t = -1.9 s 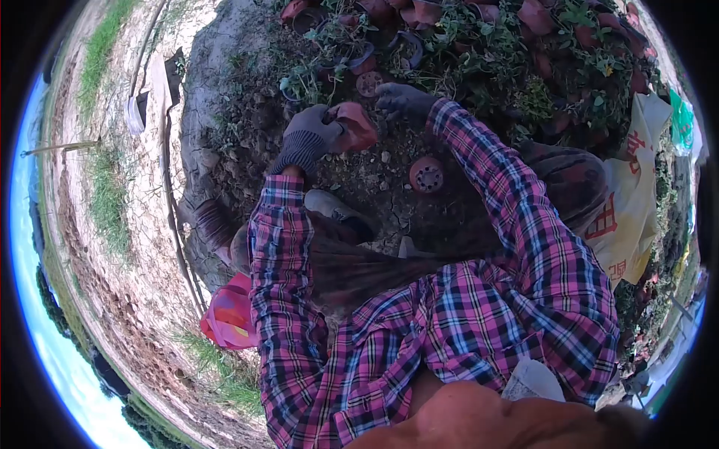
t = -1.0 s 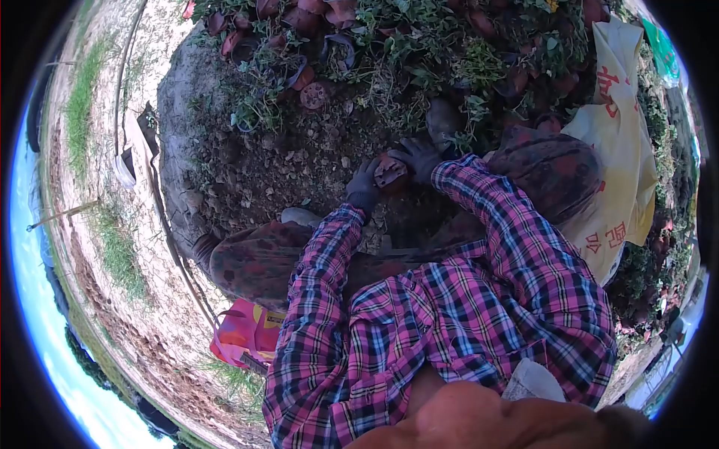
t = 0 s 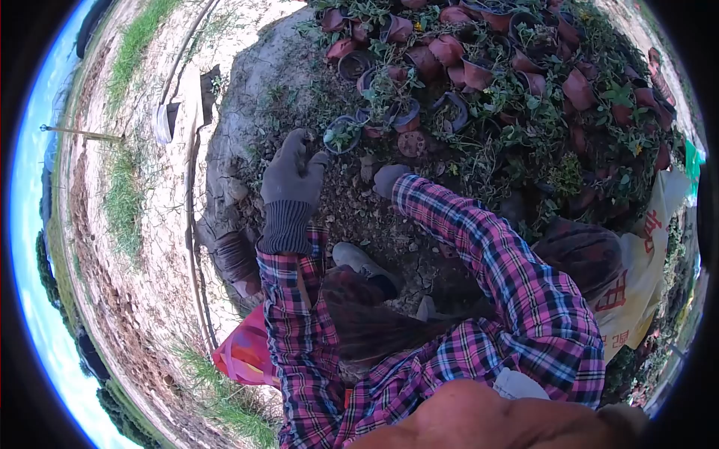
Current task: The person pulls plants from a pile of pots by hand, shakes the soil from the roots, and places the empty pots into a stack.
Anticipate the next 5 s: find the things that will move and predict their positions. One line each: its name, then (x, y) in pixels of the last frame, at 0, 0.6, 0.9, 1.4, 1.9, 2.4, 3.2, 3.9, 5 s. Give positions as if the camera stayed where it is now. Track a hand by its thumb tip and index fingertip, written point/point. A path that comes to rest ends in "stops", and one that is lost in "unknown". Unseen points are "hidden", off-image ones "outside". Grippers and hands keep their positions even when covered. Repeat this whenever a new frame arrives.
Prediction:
red plastic nursery pot: (343, 137) (340, 142) (368, 139) (424, 188) (406, 182) (455, 214) (457, 216) (356, 148) (466, 251)
small green plant with root ball: (339, 135) (333, 117) (402, 110) (445, 188) hidden hidden hidden (401, 163) hidden
left hand: (322, 156)/(301, 135) (304, 154)/(284, 138) (365, 150)/(347, 122) (441, 208)/(438, 171) (401, 169)/(395, 159) (447, 224)/(442, 180) (453, 232)/(444, 181) (345, 147)/(311, 119) (450, 262)/(455, 227)
right hand: (382, 190)/(387, 187) (353, 137)/(353, 134) (403, 160)/(392, 159) (430, 164)/(424, 150) (418, 200)/(400, 181) (439, 237)/(426, 209) (428, 224)/(416, 212) (405, 179)/(415, 182) (466, 259)/(465, 226)

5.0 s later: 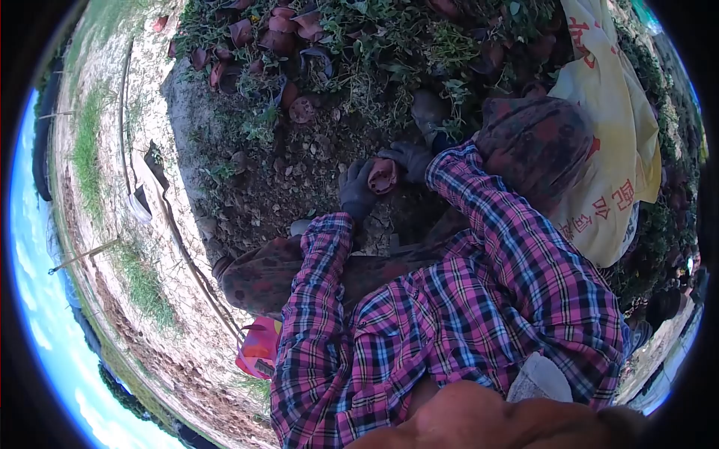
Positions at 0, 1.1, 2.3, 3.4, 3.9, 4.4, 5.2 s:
red plastic nursery pot: (286, 94) (286, 94) (287, 124) (321, 107) (331, 122) (276, 134) (386, 176)
left hand: (384, 193)/(367, 158) (248, 137)/(243, 119) (288, 145)/(247, 113) (275, 153)/(259, 121) (281, 150)/(289, 149) (242, 163)/(251, 164) (387, 197)/(378, 161)
right hand: (401, 182)/(382, 152) (315, 128)/(306, 121) (254, 114)/(261, 120) (327, 135)/(306, 103) (333, 123)/(323, 109) (302, 138)/(299, 143) (405, 190)/(379, 151)

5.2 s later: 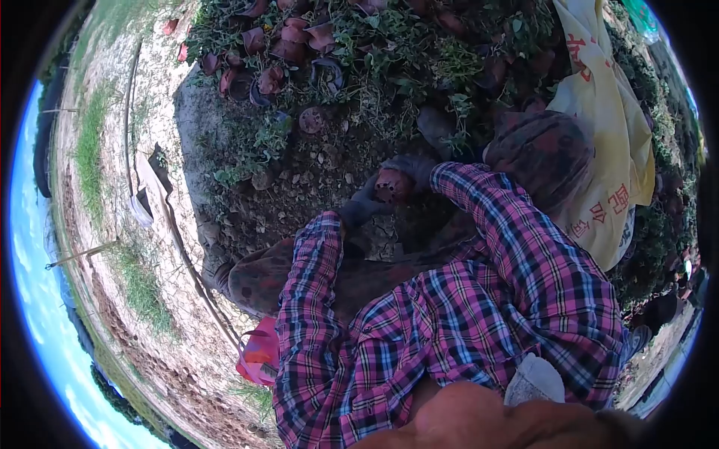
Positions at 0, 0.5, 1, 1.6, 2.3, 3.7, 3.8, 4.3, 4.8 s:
red plastic nursery pot: hidden hidden hidden hidden hidden (287, 115) (290, 118) (287, 140) (330, 137)
left hand: (393, 205)/(385, 171) (399, 199)/(379, 170) (318, 156)/(312, 145) (256, 158)/(252, 145) (261, 176)/(254, 161) (306, 132)/(278, 105) (299, 126)/(288, 113) (266, 131)/(288, 120) (309, 146)/(295, 126)
right hand: (410, 200)/(385, 162) (412, 199)/(395, 160) (390, 45)/(386, 12) (429, 106)/(412, 88) (394, 117)/(374, 111) (290, 94)/(291, 113) (300, 113)/(298, 123) (299, 134)/(291, 129) (330, 151)/(319, 145)

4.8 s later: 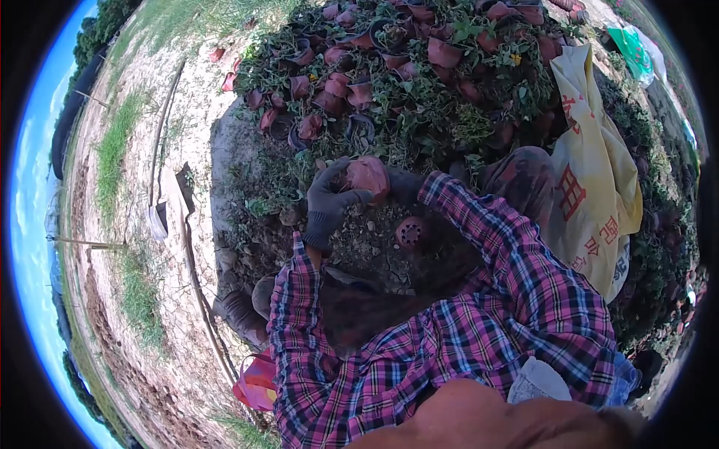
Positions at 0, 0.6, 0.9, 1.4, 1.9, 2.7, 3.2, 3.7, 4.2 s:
red plastic nursery pot: (367, 178) (350, 175) (356, 177) (348, 174) (370, 179) (356, 188) (324, 205) (399, 220) (411, 232)
small green plant with root ball: hidden (376, 146) (377, 146) (379, 147) hidden hidden (305, 165) hidden hidden
left hand: (351, 182)/(341, 164) (353, 188)/(339, 165) (361, 197)/(343, 167) (344, 177)/(339, 166) (356, 186)/(354, 173) (341, 194)/(339, 179) (311, 204)/(311, 197) (378, 217)/(382, 206) (392, 253)/(396, 245)
right hand: (366, 191)/(355, 186) (360, 176)/(349, 169) (363, 175)/(354, 170) (365, 183)/(356, 175) (371, 168)/(362, 161) (370, 175)/(365, 170) (334, 164)/(331, 177) (408, 208)/(405, 212) (423, 231)/(413, 215)

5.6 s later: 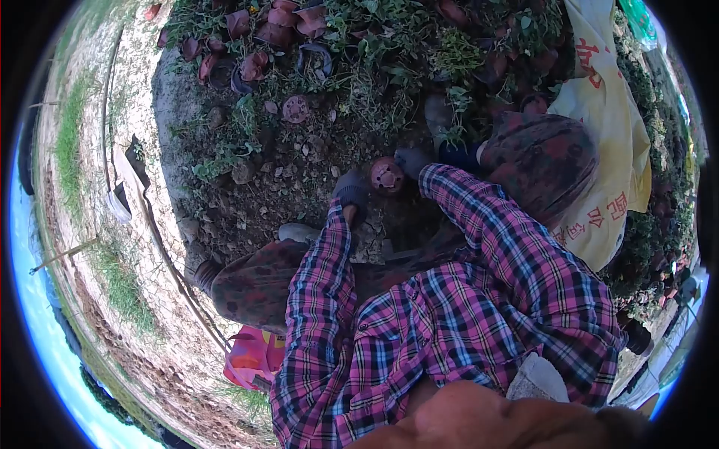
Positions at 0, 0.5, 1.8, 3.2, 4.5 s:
red plastic nursery pot: (297, 109) (297, 109) (313, 150) (298, 130) (317, 137)
left hand: (372, 189)/(363, 173) (396, 186)/(397, 162) (362, 164)/(357, 157) (290, 112)/(306, 108) (330, 165)/(293, 119)
right hand: (397, 163)/(396, 159) (397, 195)/(382, 159) (317, 143)/(313, 133) (312, 111)/(308, 118) (336, 145)/(322, 123)

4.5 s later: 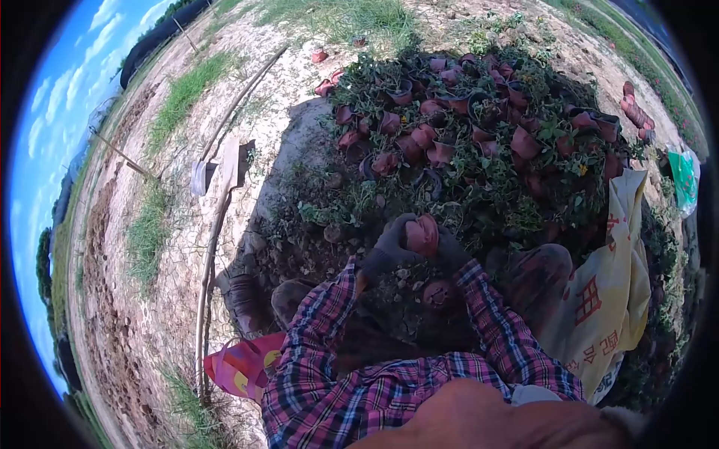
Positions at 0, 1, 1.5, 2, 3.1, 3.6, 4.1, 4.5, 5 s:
red plastic nursery pot: (421, 236) (428, 245) (437, 235) (431, 244) (382, 200) (422, 214) (443, 294) stops
left hand: (421, 257)/(413, 216) (419, 248)/(420, 233) (399, 229)/(401, 234) (421, 250)/(413, 255) (386, 215)/(376, 217) (371, 207)/(359, 196) (421, 310)/(436, 270) (434, 311)/(440, 278) (432, 308)/(438, 277)
right hand: (425, 249)/(424, 230) (414, 261)/(408, 241) (426, 248)/(431, 221) (422, 255)/(423, 236) (405, 209)/(405, 204) (422, 209)/(422, 211) (452, 293)/(455, 295) (453, 311)/(450, 275) (451, 306)/(445, 280)

